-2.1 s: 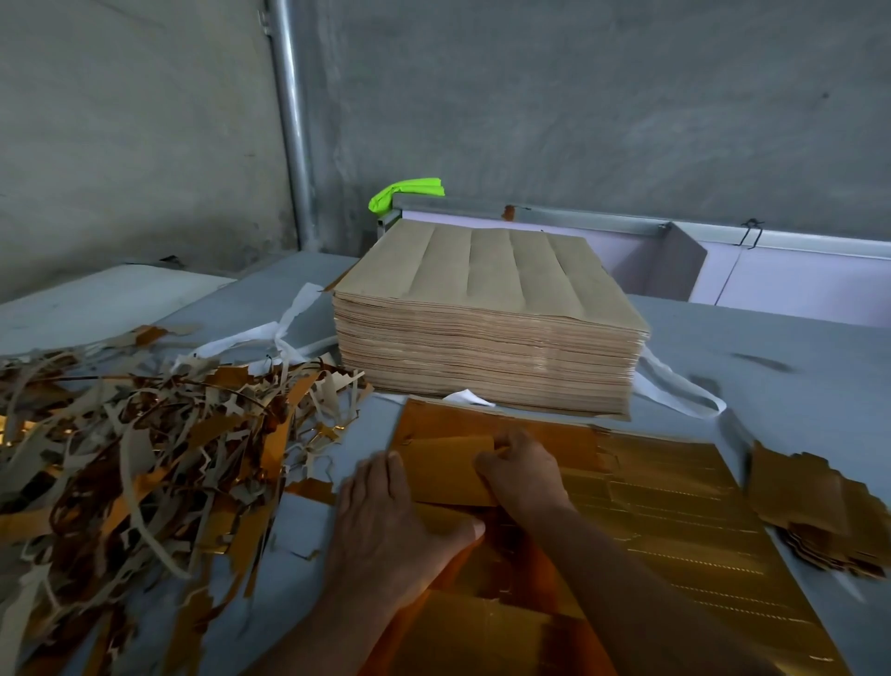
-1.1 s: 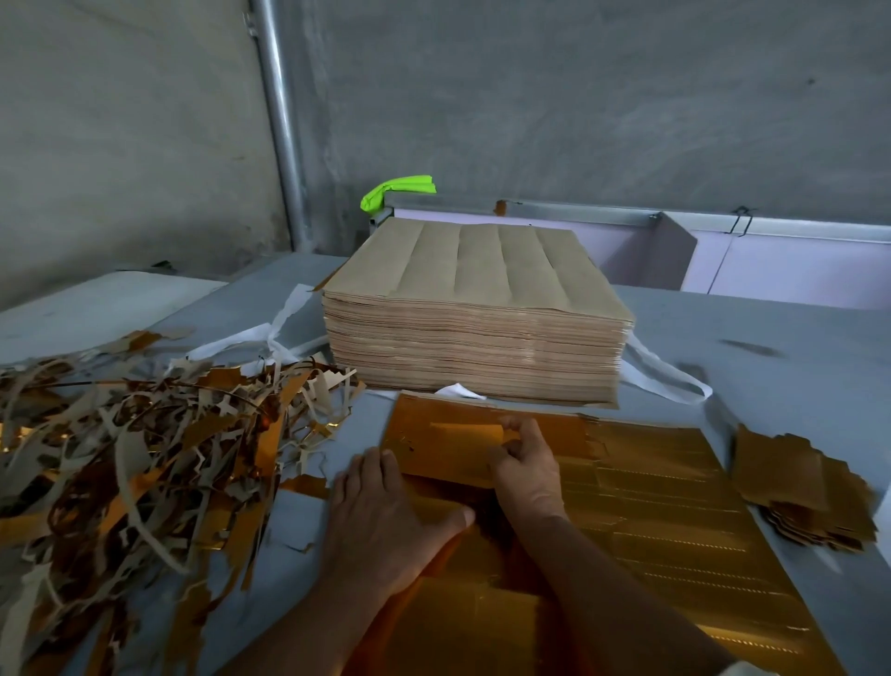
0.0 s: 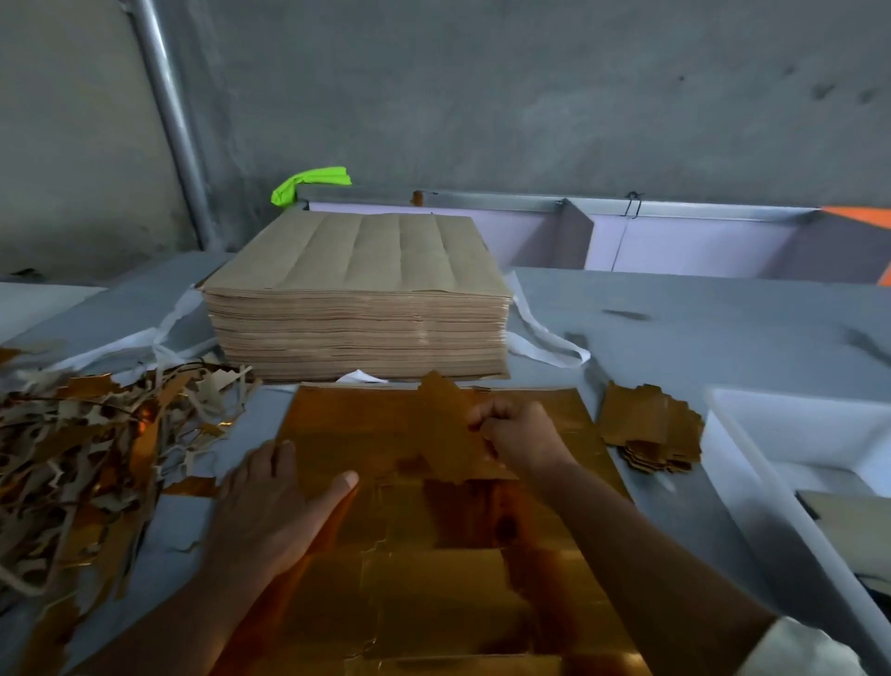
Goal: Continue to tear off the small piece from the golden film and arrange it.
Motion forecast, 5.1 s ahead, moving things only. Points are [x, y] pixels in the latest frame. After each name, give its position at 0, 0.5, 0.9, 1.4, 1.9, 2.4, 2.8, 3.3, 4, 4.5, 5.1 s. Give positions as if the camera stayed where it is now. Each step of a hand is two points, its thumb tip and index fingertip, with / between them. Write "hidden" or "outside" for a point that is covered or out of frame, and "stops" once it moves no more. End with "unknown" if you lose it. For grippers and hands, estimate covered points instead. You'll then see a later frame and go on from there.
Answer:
small golden film piece: [450, 426] [615, 395] [629, 415] [654, 416] [658, 408] [659, 424] stops
left hand: [351, 472]/[284, 433] [353, 471]/[286, 433] [354, 472]/[287, 434] [352, 472]/[286, 434] [354, 472]/[287, 436] [329, 458]/[313, 426] [318, 454]/[328, 459] [315, 454]/[323, 464] [316, 453]/[323, 455] [332, 559]/[267, 452] [331, 564]/[275, 455]
right hand: [486, 425]/[466, 425] [652, 409]/[637, 388] [630, 421]/[637, 413] [607, 410]/[604, 393] [618, 425]/[613, 412] [476, 445]/[464, 413] [353, 489]/[365, 456] [336, 502]/[356, 478] [365, 475]/[355, 456] stops

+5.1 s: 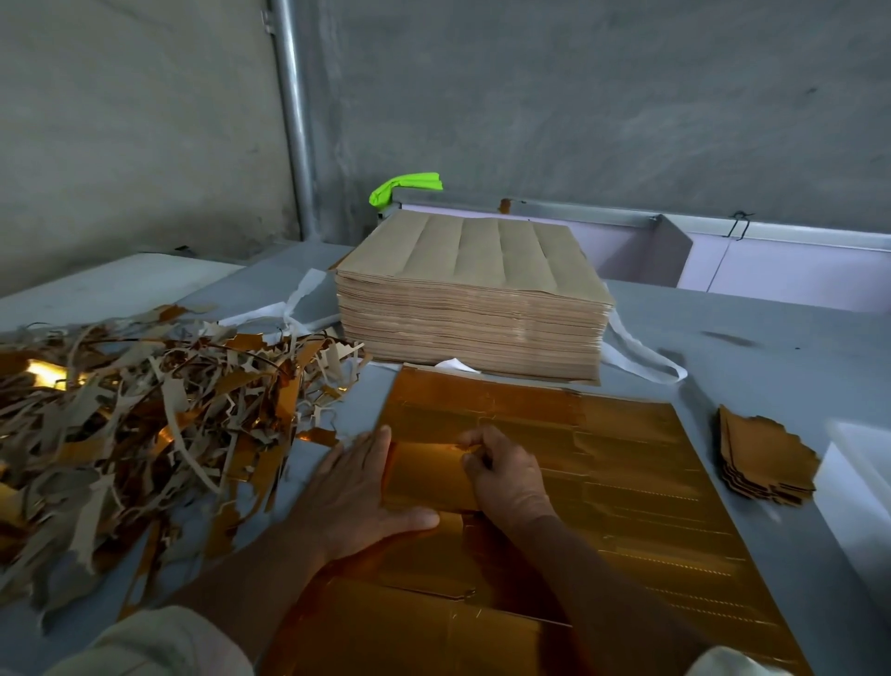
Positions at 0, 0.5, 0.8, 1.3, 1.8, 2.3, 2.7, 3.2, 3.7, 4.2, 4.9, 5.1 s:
small golden film piece: [430, 477] [442, 472] [441, 478] [516, 442] [731, 412] [764, 441] [765, 455] stops
small golden film piece: [404, 557] [404, 557] [404, 557] [404, 557] [404, 557] [404, 557] [404, 557] [404, 557] [404, 557] [375, 540] [383, 546] [384, 546]
left hand: [435, 518]/[386, 420] [434, 514]/[389, 422] [433, 514]/[396, 427] [433, 514]/[395, 427] [433, 511]/[394, 427] [435, 512]/[396, 426] [427, 491]/[398, 427] [374, 445]/[389, 435] [350, 452]/[378, 443] [353, 449]/[377, 442] [374, 449]/[379, 442] [375, 450]/[379, 444]
right hand: [466, 448]/[456, 434] [484, 445]/[478, 439] [474, 446]/[470, 442] [544, 423]/[522, 420] [748, 431]/[750, 402] [743, 452]/[752, 453] [605, 429]/[604, 428] [397, 527]/[409, 470] [392, 526]/[410, 497] [402, 510]/[403, 495] [417, 501]/[401, 497] [422, 499]/[404, 496]

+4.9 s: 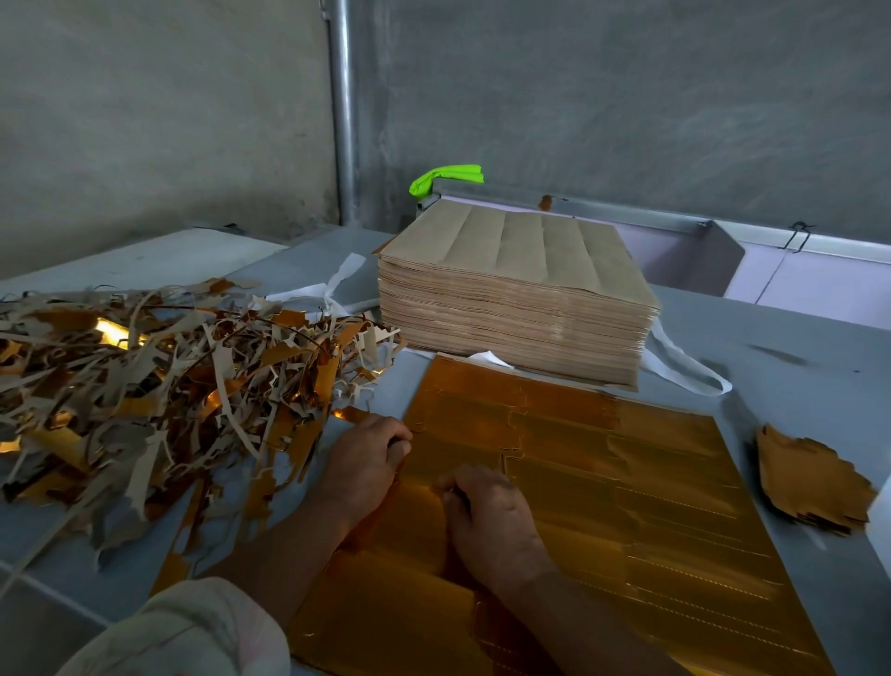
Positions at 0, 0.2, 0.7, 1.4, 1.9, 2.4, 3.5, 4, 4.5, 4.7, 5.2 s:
small golden film piece: [409, 527] [410, 527] [426, 528] [487, 510] [620, 433] [755, 441] [784, 456] [811, 478] stops
left hand: [405, 432]/[410, 426] [406, 434]/[410, 429] [408, 432]/[412, 427] [403, 432]/[409, 428] [405, 433]/[410, 429] [404, 436]/[410, 432] [405, 431]/[411, 430] [402, 430]/[411, 429] [387, 425]/[406, 426] stops
right hand: [446, 487]/[430, 482] [451, 485]/[433, 481] [457, 483]/[440, 488] [519, 460]/[510, 468] [661, 426]/[647, 392] [792, 433]/[784, 423] [746, 475]/[768, 448] [611, 445]/[603, 435] [403, 610]/[427, 551] [395, 613]/[415, 548] [392, 617]/[404, 550]

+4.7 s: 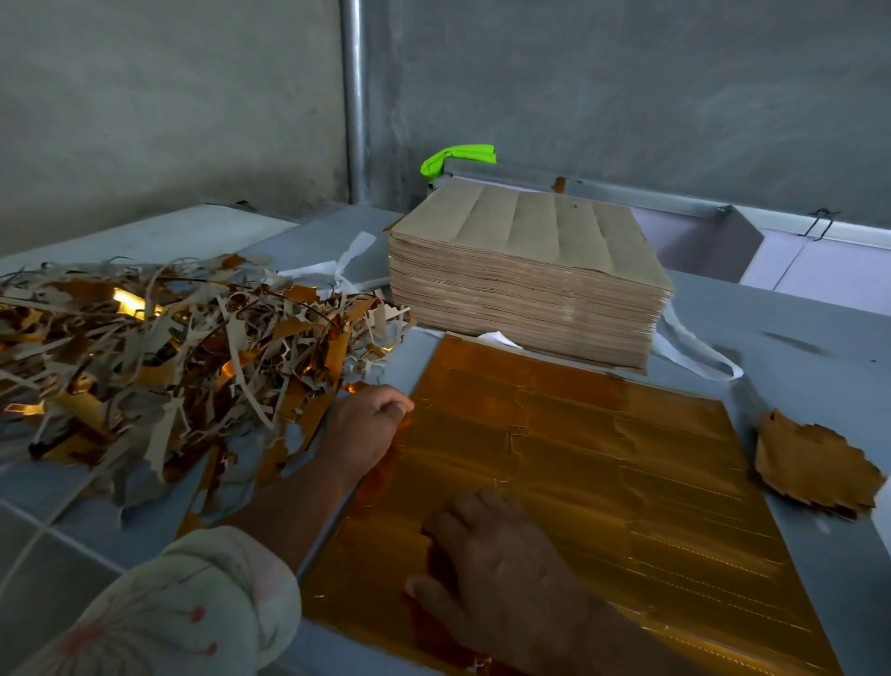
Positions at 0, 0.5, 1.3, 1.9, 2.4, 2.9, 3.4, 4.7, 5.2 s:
small golden film piece: [379, 578] [379, 578] [436, 535] [457, 466] [459, 464] [467, 468] stops
golden film scrap strip with tab: hidden hidden [410, 435] [458, 382] [461, 381] [463, 387] [462, 388] [456, 387] [448, 384]
left hand: [397, 402]/[414, 403] [397, 401]/[412, 404] [392, 388]/[411, 390] [393, 382]/[413, 405] [416, 372]/[420, 396] [457, 387]/[448, 417] [449, 388]/[454, 407] [439, 387]/[444, 413] [435, 371]/[443, 394]
right hand: [403, 574]/[423, 517] [400, 579]/[412, 518] [468, 488]/[457, 490] [500, 431]/[492, 430] [504, 434]/[495, 434] [507, 433]/[496, 433] [505, 435]/[493, 436] [510, 444]/[495, 444] [512, 436]/[498, 441]

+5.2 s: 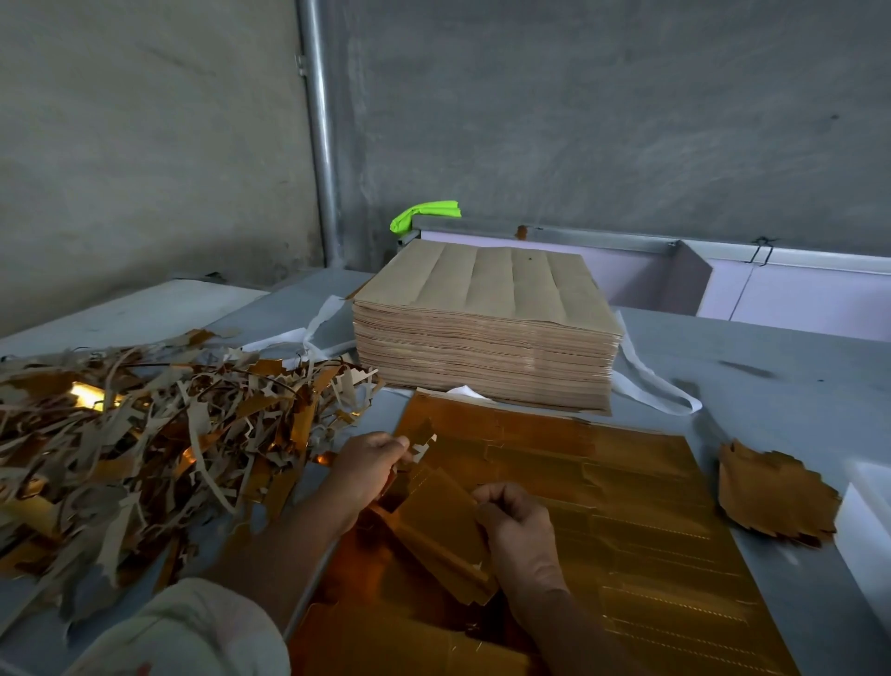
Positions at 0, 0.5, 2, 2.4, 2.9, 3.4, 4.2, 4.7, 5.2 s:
small golden film piece: [445, 532] [445, 535] [438, 536] [452, 449] [446, 454] [445, 458] [461, 461] [477, 444] [604, 442]
golden film scrap strip with tab: [415, 447] [347, 400] hidden hidden hidden hidden hidden hidden hidden
thin golden film scrap strip: hidden hidden [427, 392] [431, 390] [404, 383] [373, 362] hidden hidden hidden
left hand: [400, 436]/[410, 459] [339, 387]/[330, 414] [399, 414]/[409, 395] [404, 401]/[412, 402] [376, 383]/[369, 387] [424, 401]/[424, 379] [458, 419]/[457, 422] [437, 392]/[437, 407] [490, 451]/[464, 418]
right hand: [479, 497]/[466, 503] [479, 495]/[467, 503] [470, 499]/[452, 495] [475, 432]/[474, 408] [475, 445]/[471, 436] [471, 444]/[467, 435] [469, 438]/[472, 426] [511, 422]/[498, 405] [646, 442]/[622, 424]

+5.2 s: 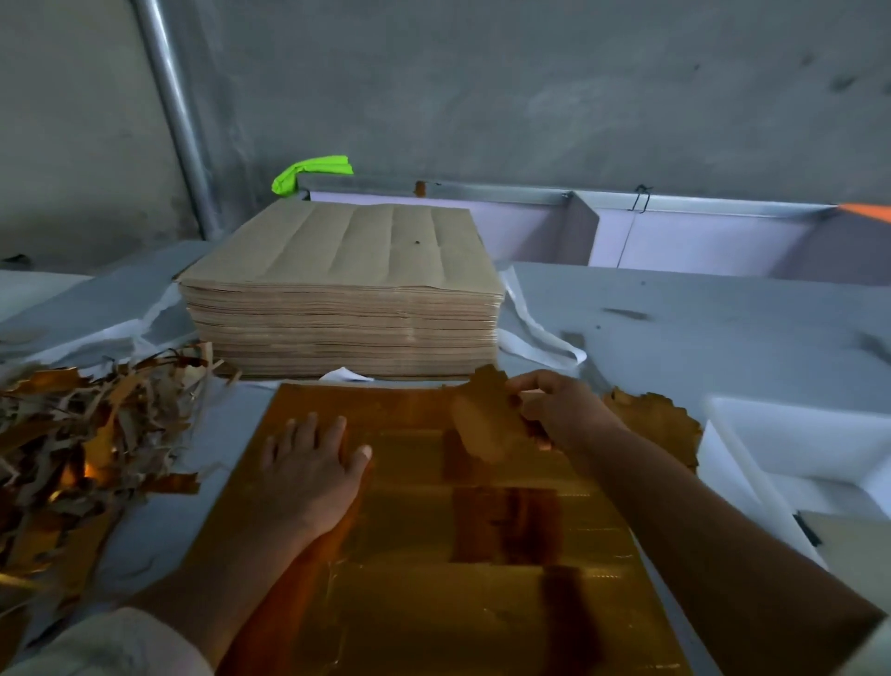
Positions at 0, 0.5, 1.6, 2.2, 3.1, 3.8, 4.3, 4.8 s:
small golden film piece: [486, 414] [619, 417] [653, 418] [658, 413] stops
right hand: [527, 408]/[503, 392] [642, 402]/[641, 402] [602, 479]/[593, 445] [619, 474]/[602, 436] [613, 472]/[597, 421] [617, 470]/[601, 426] [615, 469]/[599, 424] [614, 457]/[603, 423]

